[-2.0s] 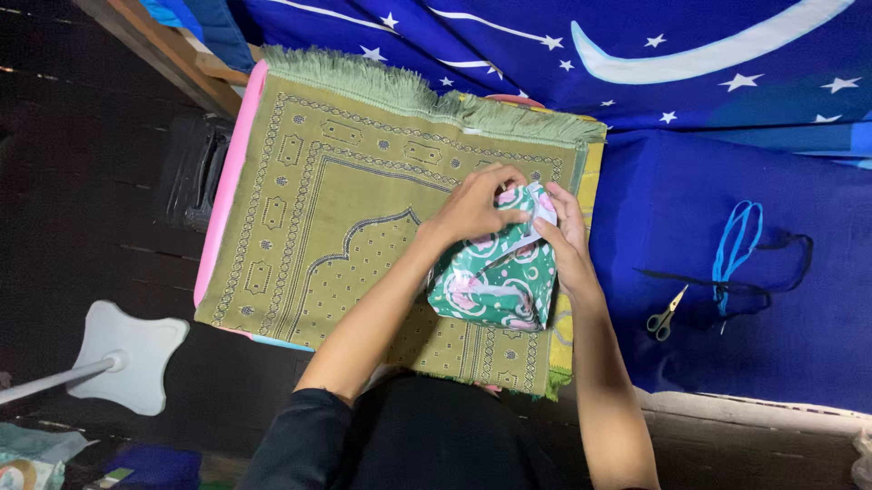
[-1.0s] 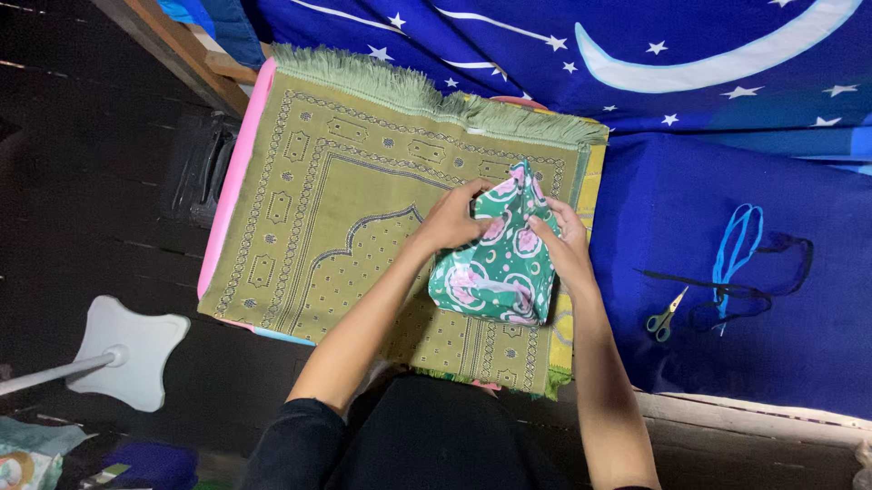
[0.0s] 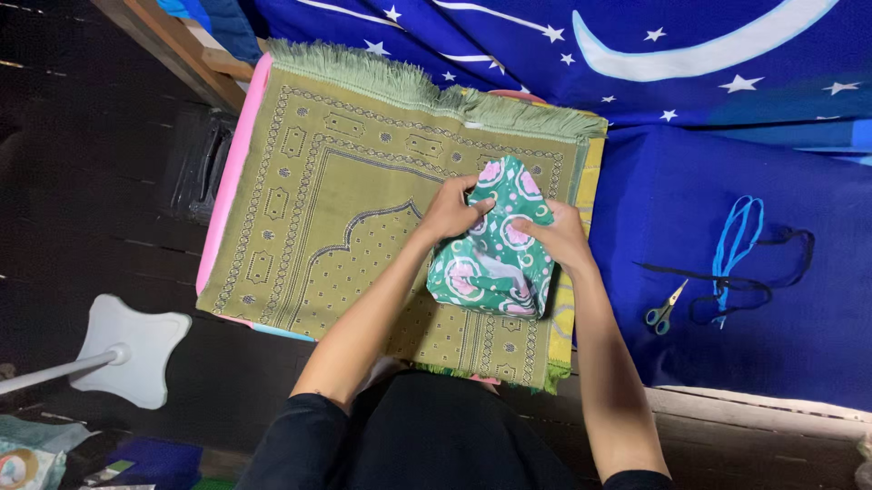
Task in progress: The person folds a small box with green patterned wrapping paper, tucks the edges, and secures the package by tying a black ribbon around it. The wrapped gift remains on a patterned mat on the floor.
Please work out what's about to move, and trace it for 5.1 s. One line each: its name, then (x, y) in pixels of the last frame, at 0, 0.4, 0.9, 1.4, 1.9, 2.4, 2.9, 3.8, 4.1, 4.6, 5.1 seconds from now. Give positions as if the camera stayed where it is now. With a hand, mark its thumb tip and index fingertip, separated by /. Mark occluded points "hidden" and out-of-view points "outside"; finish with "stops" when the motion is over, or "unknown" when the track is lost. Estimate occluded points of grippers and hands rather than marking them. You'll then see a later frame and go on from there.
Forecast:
box wrapped in green patterned paper: (493, 246) (493, 246) (493, 247) (493, 247) (494, 248) (492, 249) (490, 251) (485, 268) stops
left hand: (493, 203)/(495, 186) (477, 184)/(487, 179) (490, 197)/(483, 182) (482, 185)/(498, 164) (480, 209)/(484, 193) (474, 205)/(479, 194) (482, 218)/(485, 202) (463, 226)/(478, 220) (459, 235)/(489, 227) (452, 245)/(487, 233) (451, 248)/(479, 234)
right hand: (513, 225)/(517, 213) (521, 218)/(520, 212) (522, 216)/(516, 210) (518, 221)/(516, 213) (518, 222)/(518, 211) (521, 218)/(520, 214) (520, 227)/(520, 215) (517, 235)/(518, 222) (519, 241)/(508, 231) (523, 242)/(513, 223) (535, 237)/(523, 232)

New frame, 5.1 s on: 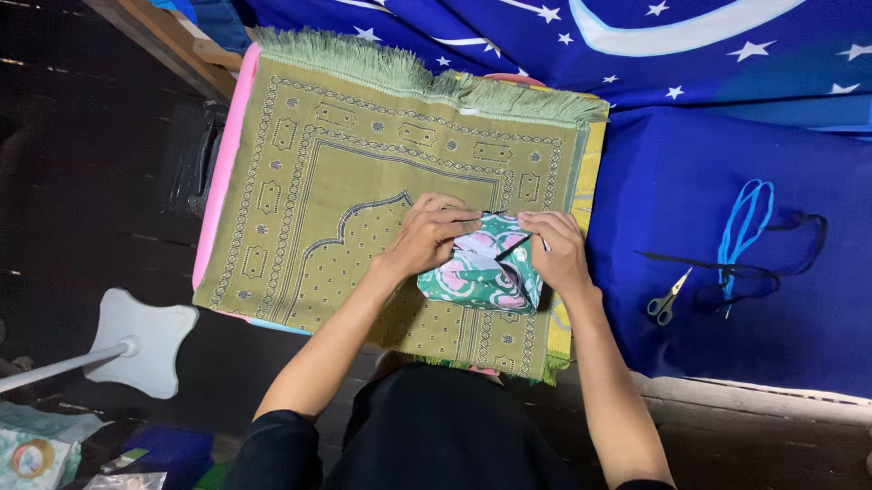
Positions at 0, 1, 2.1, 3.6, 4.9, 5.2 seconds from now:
left hand: (449, 241)/(477, 226) (441, 257)/(472, 243) (469, 261)/(464, 264) (455, 291)/(468, 270) (482, 304)/(486, 290) (480, 300)/(493, 289)
right hand: (534, 228)/(522, 223) (522, 258)/(508, 247) (510, 289)/(510, 265) (505, 277)/(499, 245) (511, 284)/(482, 268) (517, 282)/(481, 268)

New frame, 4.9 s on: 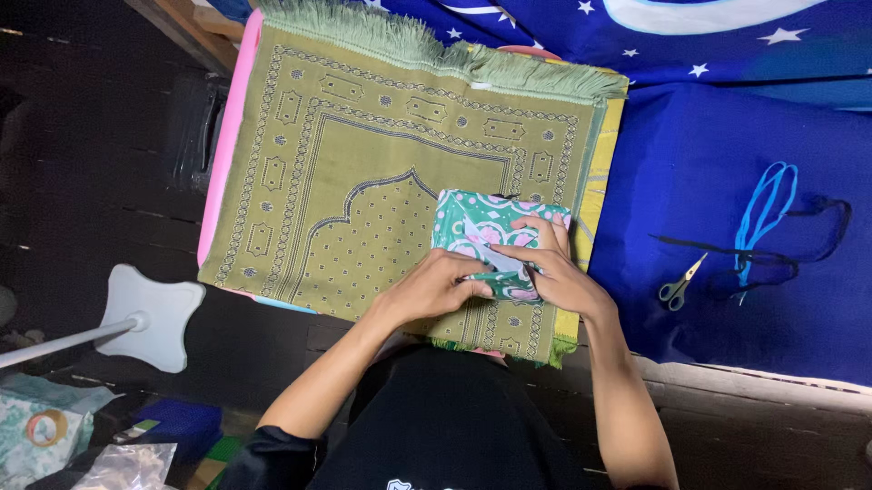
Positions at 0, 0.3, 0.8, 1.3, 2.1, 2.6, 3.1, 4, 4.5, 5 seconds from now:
left hand: (489, 291)/(494, 276) (488, 287)/(501, 276) (477, 279)/(498, 270) (492, 280)/(500, 273) (489, 254)/(493, 239) (483, 238)/(478, 230) (483, 238)/(480, 227) (474, 233)/(474, 224) (473, 236)/(475, 211) (456, 235)/(461, 214)
right hand: (520, 270)/(490, 253) (525, 267)/(489, 253) (521, 276)/(494, 251) (511, 274)/(507, 263) (508, 271)/(510, 242) (515, 255)/(510, 243) (520, 247)/(514, 255) (519, 234)/(525, 234) (516, 232)/(522, 217) (513, 233)/(504, 209)

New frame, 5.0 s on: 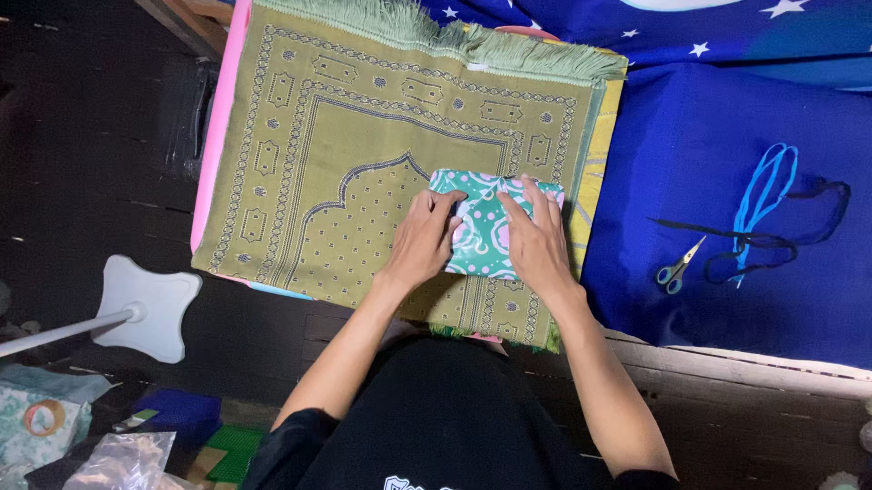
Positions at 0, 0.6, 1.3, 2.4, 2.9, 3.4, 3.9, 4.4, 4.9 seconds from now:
left hand: (455, 222)/(459, 201) (499, 240)/(493, 188) (496, 242)/(487, 191) (474, 225)/(486, 189) (458, 240)/(437, 184) (460, 234)/(441, 182) (457, 238)/(490, 204) (449, 239)/(487, 209) (451, 240)/(490, 207)
right hand: (512, 220)/(503, 195) (518, 222)/(506, 195) (503, 224)/(504, 186) (500, 239)/(501, 201) (499, 236)/(498, 200) (521, 233)/(549, 187) (525, 235)/(566, 184) (520, 269)/(571, 204) (519, 262)/(565, 203)

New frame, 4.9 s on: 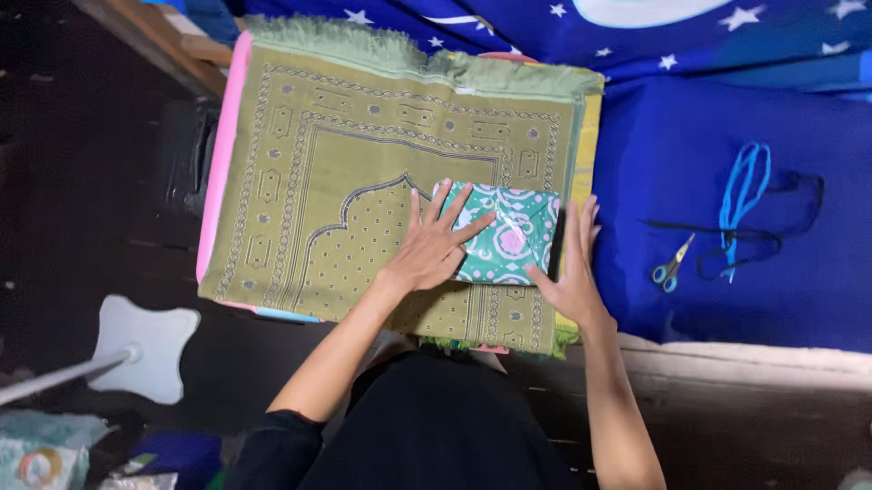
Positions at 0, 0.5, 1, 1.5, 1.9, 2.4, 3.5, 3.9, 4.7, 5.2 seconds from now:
box wrapped in green patterned paper: (496, 234) (501, 232) (492, 234) (495, 225) (485, 255) (484, 255) (492, 228) (493, 223) (506, 234) (520, 240)
black ribbon: (773, 235) (773, 235) (773, 235) (773, 235) (773, 235) (773, 235) (773, 235) (773, 235) (773, 235) (798, 244)
left hand: (457, 249)/(493, 215) (455, 249)/(480, 229) (455, 303)/(470, 233) (472, 270)/(480, 213) (470, 262)/(477, 210) (471, 264)/(477, 213) (470, 268)/(475, 227) (502, 239)/(506, 196) (528, 222)/(515, 207) (537, 232)/(539, 209)
right hand: (524, 266)/(564, 205) (505, 270)/(502, 222) (518, 307)/(507, 231) (508, 275)/(512, 217) (513, 272)/(509, 217) (513, 273)/(507, 218) (518, 246)/(511, 229) (518, 242)/(512, 221) (632, 236)/(635, 223) (655, 228)/(666, 209)

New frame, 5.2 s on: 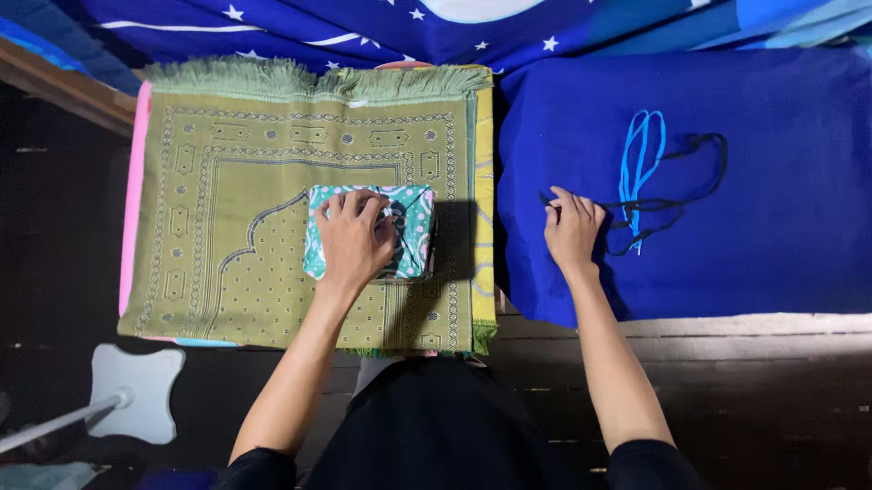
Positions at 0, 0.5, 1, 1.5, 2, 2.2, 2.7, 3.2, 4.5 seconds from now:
black ribbon: (676, 203) (604, 218) (551, 231) (528, 231) (523, 235) (484, 212) (376, 218) (443, 219) (363, 186)
left hand: (388, 225)/(385, 203) (394, 218)/(380, 197) (380, 228)/(384, 213) (372, 224)/(371, 220) (351, 191)/(352, 196) (297, 173)/(299, 178) (183, 204)/(176, 195) (363, 232)/(364, 222) (335, 222)/(318, 183)
right hand: (549, 209)/(554, 188) (422, 216)/(426, 179) (402, 219)/(404, 191) (394, 221)/(397, 203) (391, 229)/(395, 224) (395, 228)/(393, 222) (393, 225)/(394, 220) (393, 227)/(393, 220) (405, 213)/(399, 203)

